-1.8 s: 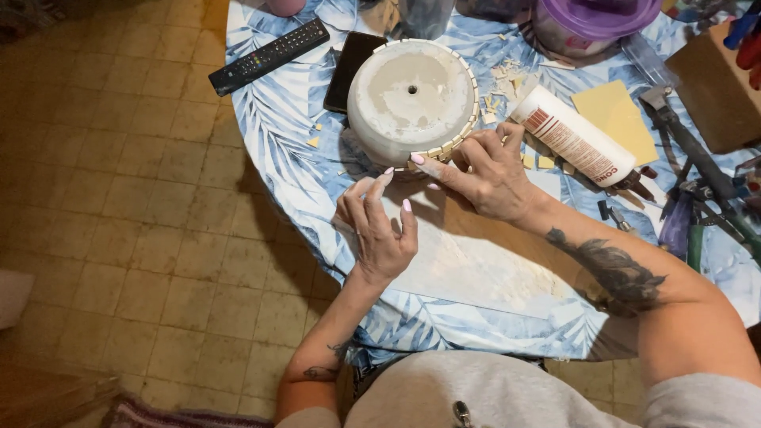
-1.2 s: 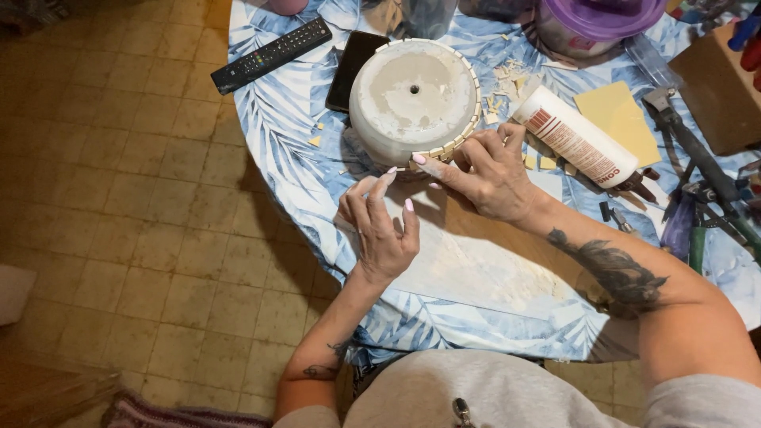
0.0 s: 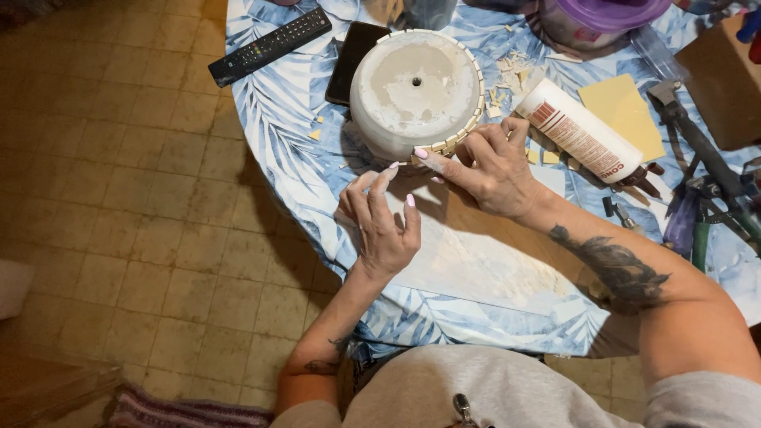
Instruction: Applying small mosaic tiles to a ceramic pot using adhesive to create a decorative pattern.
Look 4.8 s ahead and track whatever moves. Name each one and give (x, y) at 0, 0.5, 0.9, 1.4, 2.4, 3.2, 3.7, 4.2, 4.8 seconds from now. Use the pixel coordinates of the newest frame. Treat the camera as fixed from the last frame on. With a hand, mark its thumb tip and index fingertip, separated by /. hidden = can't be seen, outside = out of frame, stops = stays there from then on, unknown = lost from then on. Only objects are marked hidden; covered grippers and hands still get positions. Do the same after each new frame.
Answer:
right hand: (437, 175)/(422, 155) (450, 188)/(439, 171) (451, 184)/(443, 154) (446, 182)/(439, 152) (469, 129)/(480, 118) (463, 190)/(470, 195) (460, 188)/(467, 192) stops

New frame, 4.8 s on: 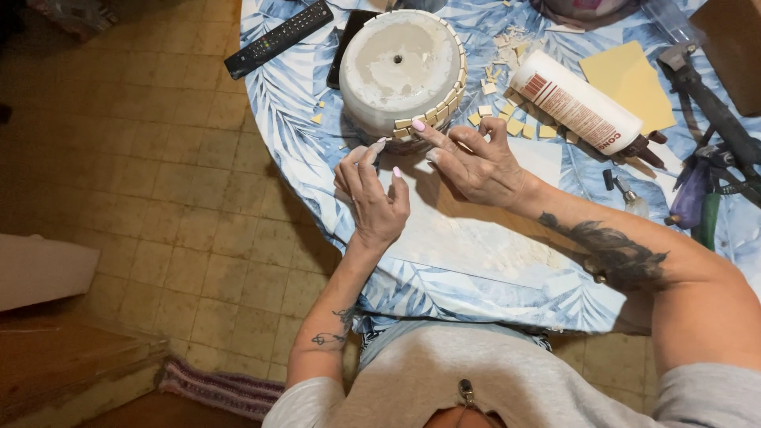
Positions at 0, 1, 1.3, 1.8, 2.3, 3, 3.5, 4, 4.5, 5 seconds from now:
gray ceramic pot with mosaic tiles: (401, 78) (401, 78) (401, 78) (401, 78) (404, 78) (435, 91) (437, 128) (434, 147) stops
left hand: (396, 172)/(384, 143) (453, 185)/(497, 175) (418, 208)/(429, 177) (363, 150)/(327, 109) (326, 76)/(347, 26) (331, 45)/(378, 11) (336, 88)/(381, 55) (356, 113)/(373, 82) (359, 117)/(360, 81) (362, 163)/(407, 134)
right hand: (433, 155)/(437, 158) (479, 239)/(465, 192) (493, 183)/(514, 108) (495, 46)/(455, 33) (473, 22)/(412, 26) (532, 11)/(459, 23) (528, 56)/(467, 66) (505, 77)/(461, 84) (506, 78)/(460, 86) (502, 73)/(456, 82)

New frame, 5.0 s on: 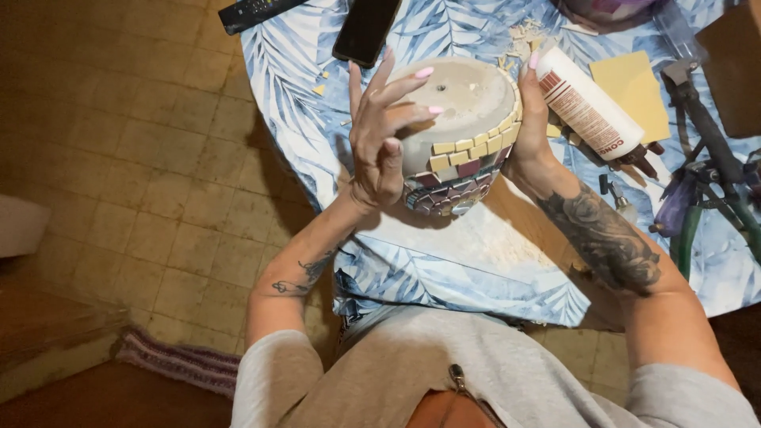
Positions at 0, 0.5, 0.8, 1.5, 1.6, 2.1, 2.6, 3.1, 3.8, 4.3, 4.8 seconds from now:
gray ceramic pot with mosaic tiles: (451, 133) (454, 125) (455, 124) (454, 126) (454, 125) (454, 126) (453, 127) (452, 127) (452, 141) (453, 169) (452, 165)
left hand: (389, 143)/(433, 117) (439, 165)/(439, 91) (449, 158)/(455, 115) (447, 158)/(452, 120) (447, 158)/(452, 120) (446, 161)/(452, 122) (446, 160)/(453, 122) (443, 164)/(437, 117) (409, 202)/(427, 147) (428, 269)/(438, 192) (448, 294)/(434, 223)
right hand: (534, 65)/(477, 68) (533, 57)/(475, 71) (536, 57)/(477, 69) (533, 60)/(474, 69) (534, 61)/(475, 71) (535, 55)/(473, 67) (533, 59)/(474, 68) (530, 62)/(476, 68) (539, 89)/(485, 68) (551, 138)/(489, 104) (473, 279)/(477, 228)

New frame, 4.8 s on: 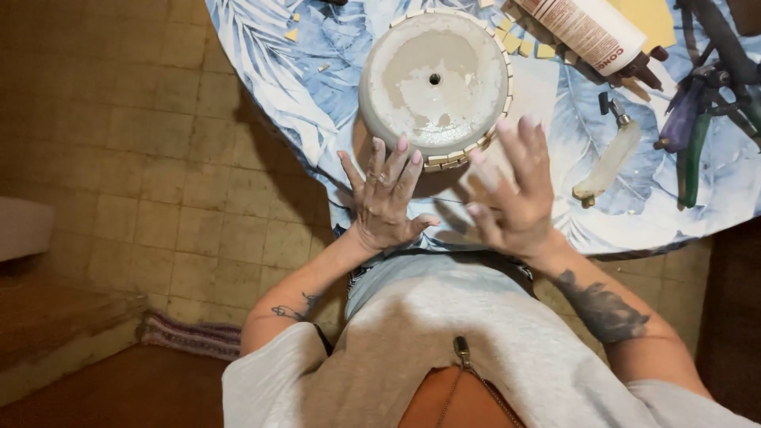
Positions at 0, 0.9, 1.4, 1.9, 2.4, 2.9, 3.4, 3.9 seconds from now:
gray ceramic pot with mosaic tiles: (435, 89) (435, 89) (435, 89) (435, 89) (435, 89) (432, 90) (437, 74) (433, 89)
left hand: (443, 228)/(422, 155) (440, 226)/(431, 159) (438, 225)/(430, 159) (440, 224)/(432, 159) (404, 212)/(369, 105) (364, 124)/(383, 41) (352, 89)/(383, 16) (349, 55)/(372, 3)
right hand: (467, 207)/(466, 153) (434, 218)/(429, 168) (438, 214)/(432, 166) (440, 210)/(431, 165) (464, 201)/(528, 87) (467, 166)/(502, 20) (483, 151)/(489, 13) (476, 141)/(477, 23)

